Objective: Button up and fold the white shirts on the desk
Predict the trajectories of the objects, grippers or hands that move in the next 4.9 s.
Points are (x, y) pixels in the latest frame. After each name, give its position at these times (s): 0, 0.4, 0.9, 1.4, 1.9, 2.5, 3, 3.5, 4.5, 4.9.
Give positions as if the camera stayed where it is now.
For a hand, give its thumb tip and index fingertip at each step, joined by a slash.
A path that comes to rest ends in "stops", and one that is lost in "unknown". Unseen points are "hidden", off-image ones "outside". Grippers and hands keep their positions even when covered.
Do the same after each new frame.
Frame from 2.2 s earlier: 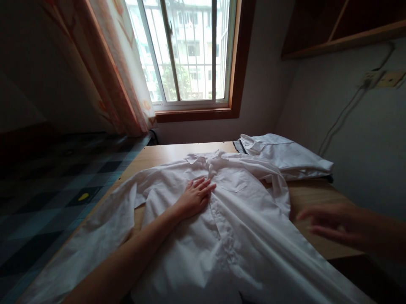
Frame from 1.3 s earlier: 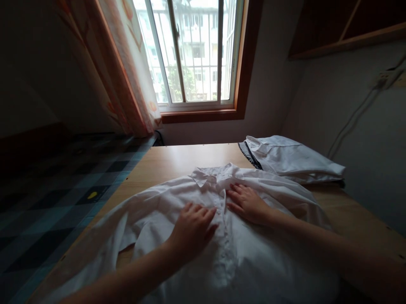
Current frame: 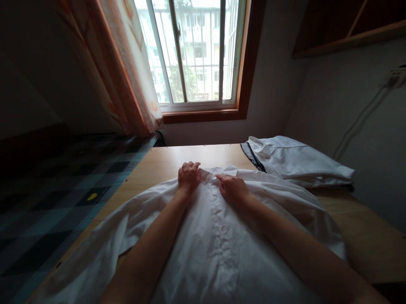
white long-sleeved shirt: (218, 241) (217, 239) (217, 236) (216, 232) (218, 233) (216, 233) (218, 233) (220, 233) stops
left hand: (199, 170)/(199, 165) (193, 169)/(190, 175) (197, 165)/(195, 167) (197, 163)/(195, 159) (212, 176)/(217, 162) (224, 184)/(227, 177) (226, 187)/(226, 177) stops
right hand: (220, 183)/(216, 178) (233, 168)/(236, 166) (232, 165)/(233, 165) (226, 157)/(227, 156) (247, 170)/(246, 164) (278, 164)/(278, 169) (276, 165)/(278, 167) (234, 165)/(237, 167) (229, 164)/(228, 163) (229, 164)/(227, 164)

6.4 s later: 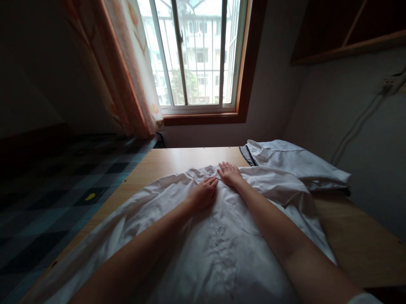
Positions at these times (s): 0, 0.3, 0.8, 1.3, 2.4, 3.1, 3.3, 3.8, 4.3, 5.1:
white long-sleeved shirt: (218, 234) (218, 233) (215, 232) (213, 229) (211, 223) (210, 225) (211, 225) (212, 227) (218, 245) (219, 245)
left hand: (215, 188)/(219, 181) (206, 185)/(204, 176) (207, 180)/(207, 172) (177, 184)/(177, 176) (191, 177)/(185, 170) (190, 214)/(189, 199) (189, 221)/(189, 205) (202, 173)/(204, 167) (206, 189)/(208, 185) (208, 186)/(207, 185)
right hand: (218, 170)/(220, 164) (221, 168)/(219, 164) (213, 183)/(217, 174) (213, 182)/(216, 173) (211, 178)/(214, 170) (232, 206)/(231, 192) (234, 211)/(232, 197) (211, 172)/(207, 166) (216, 185)/(217, 181) (213, 181)/(215, 182)

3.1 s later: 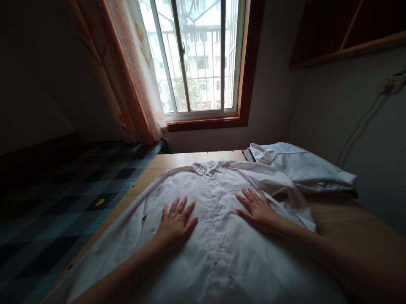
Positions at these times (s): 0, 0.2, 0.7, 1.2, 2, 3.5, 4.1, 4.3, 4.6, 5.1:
white long-sleeved shirt: (216, 228) (217, 229) (217, 231) (224, 249) stops
left hand: (196, 218)/(195, 203) (195, 225)/(195, 208) (207, 176)/(208, 171) (211, 193)/(212, 188) (213, 189)/(212, 189) (209, 189)/(212, 192) (211, 189)/(214, 191) (213, 191)/(215, 191) (216, 187)/(213, 191) (213, 189)/(212, 191)
right hand: (237, 209)/(235, 195) (239, 214)/(237, 200) (216, 176)/(211, 170) (220, 188)/(221, 184) (218, 184)/(219, 186) (213, 191)/(215, 191) (215, 189)/(215, 189) (215, 190)/(213, 190) stops

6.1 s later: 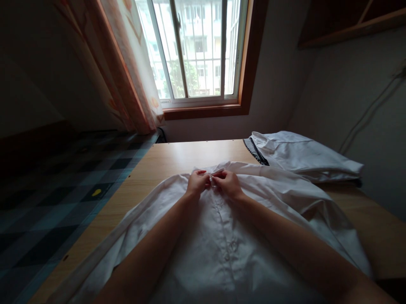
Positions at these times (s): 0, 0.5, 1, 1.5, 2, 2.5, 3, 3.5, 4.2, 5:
white long-sleeved shirt: (225, 237) (225, 238) (225, 238) (225, 238) (225, 238) (224, 239) (223, 239) (222, 229) (219, 217) (222, 222)
left hand: (212, 175)/(206, 172) (214, 176)/(208, 172) (216, 178)/(209, 172) (214, 178)/(215, 171) (209, 182)/(214, 174) (206, 173)/(206, 176) (192, 168)/(187, 172) (196, 166)/(190, 168) (196, 157)/(197, 155) (213, 183)/(212, 175)
right hand: (212, 177)/(212, 178) (216, 180)/(212, 180) (217, 180)/(212, 182) (212, 175)/(214, 178) (212, 173)/(215, 177) (224, 167)/(224, 173) (229, 164)/(235, 166) (229, 158)/(230, 157) (227, 155)/(227, 148) (220, 190)/(219, 179)

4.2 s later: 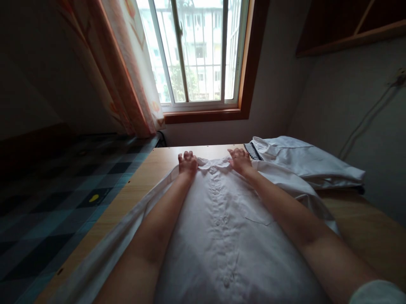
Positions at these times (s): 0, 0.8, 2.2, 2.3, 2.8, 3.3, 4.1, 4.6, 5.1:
left hand: (198, 162)/(198, 160) (215, 189)/(214, 180) (218, 194)/(215, 196) (218, 194)/(216, 196) (217, 195)/(215, 197) (221, 194)/(217, 196) (221, 195)/(216, 197) (218, 190)/(216, 196) (221, 188)/(215, 196)
right hand: (229, 160)/(229, 153) (223, 197)/(221, 184) (221, 196)/(218, 196) (221, 196)/(218, 195) (219, 198)/(217, 196) (218, 195)/(218, 192) stops

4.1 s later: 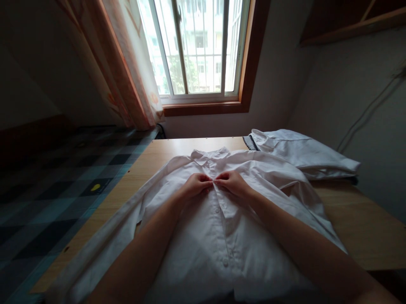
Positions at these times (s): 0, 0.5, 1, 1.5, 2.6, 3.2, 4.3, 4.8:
left hand: (217, 184)/(213, 186) (215, 180)/(212, 185) (217, 177)/(211, 185) (216, 181)/(211, 180) (216, 179)/(211, 173) (210, 172)/(213, 165) (206, 164)/(207, 161) (207, 166)/(209, 162)
right hand: (215, 182)/(213, 183) (214, 182)/(214, 184) (213, 182)/(213, 184) (213, 183)/(212, 184) (213, 178)/(213, 181) (224, 169)/(223, 169) (228, 170)/(228, 163) (223, 168)/(222, 168)

